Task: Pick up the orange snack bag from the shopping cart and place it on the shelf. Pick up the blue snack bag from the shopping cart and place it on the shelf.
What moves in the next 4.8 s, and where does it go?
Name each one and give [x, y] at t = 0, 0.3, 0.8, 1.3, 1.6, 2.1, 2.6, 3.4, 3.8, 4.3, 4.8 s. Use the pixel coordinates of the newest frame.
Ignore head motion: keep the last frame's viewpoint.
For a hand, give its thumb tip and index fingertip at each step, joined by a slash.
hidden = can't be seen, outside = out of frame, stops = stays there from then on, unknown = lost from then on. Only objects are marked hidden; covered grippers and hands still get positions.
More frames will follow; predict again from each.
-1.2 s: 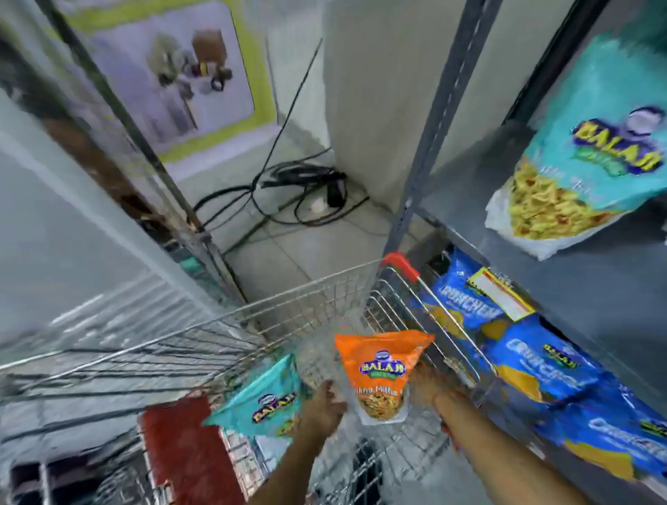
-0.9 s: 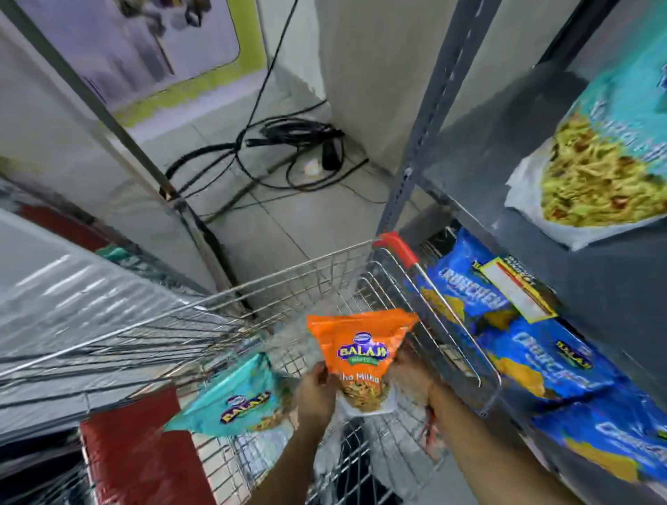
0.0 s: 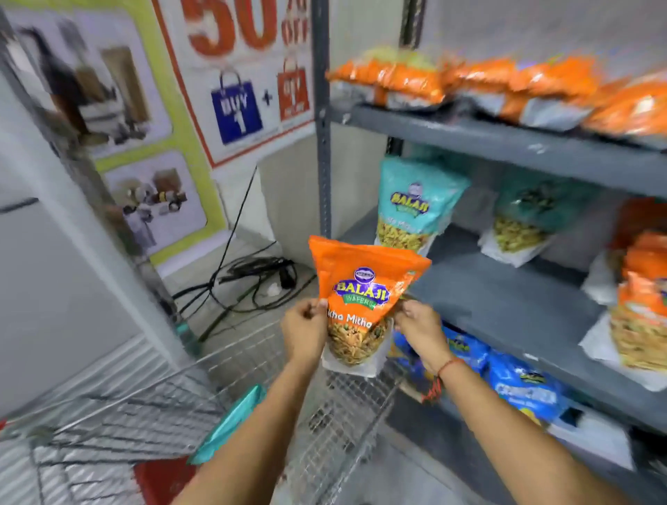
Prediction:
orange Balaji snack bag: [361, 304] [494, 208] outside outside outside outside stops
teal-blue Balaji snack bag: [229, 425] [229, 425] [229, 425] [229, 425] [229, 425] [229, 425] [229, 425] [229, 425] [229, 425] [248, 433] [257, 390]
left hand: [324, 302]/[329, 311] [447, 183]/[454, 198] outside outside outside outside outside [289, 312]/[292, 320] [240, 487]/[239, 497] [239, 468]/[239, 472] [232, 418]/[237, 426]
right hand: [397, 318]/[395, 326] [556, 227]/[539, 237] outside outside outside outside outside [344, 336]/[340, 329] [286, 416]/[282, 410] [268, 431]/[267, 424] [277, 385]/[285, 389]

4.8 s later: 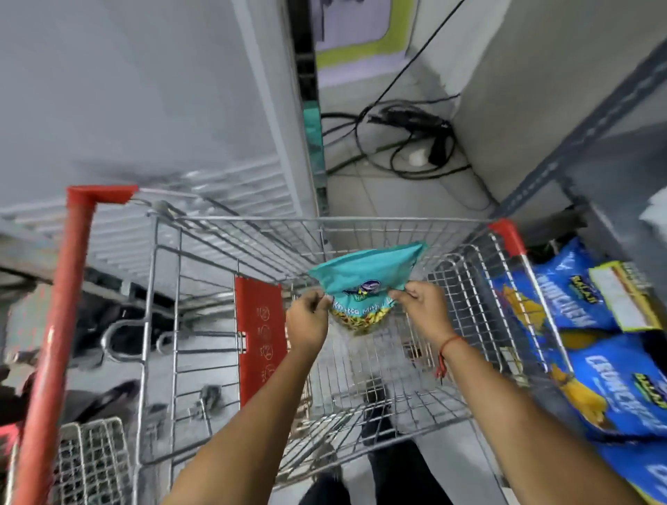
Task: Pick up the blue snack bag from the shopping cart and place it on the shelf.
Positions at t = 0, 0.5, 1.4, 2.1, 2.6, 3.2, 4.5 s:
teal-blue Balaji snack bag: [365, 286] outside outside outside outside outside outside
left hand: [329, 297]/[330, 307] [599, 143]/[558, 195] outside outside outside outside outside
right hand: [388, 294]/[393, 302] outside unknown

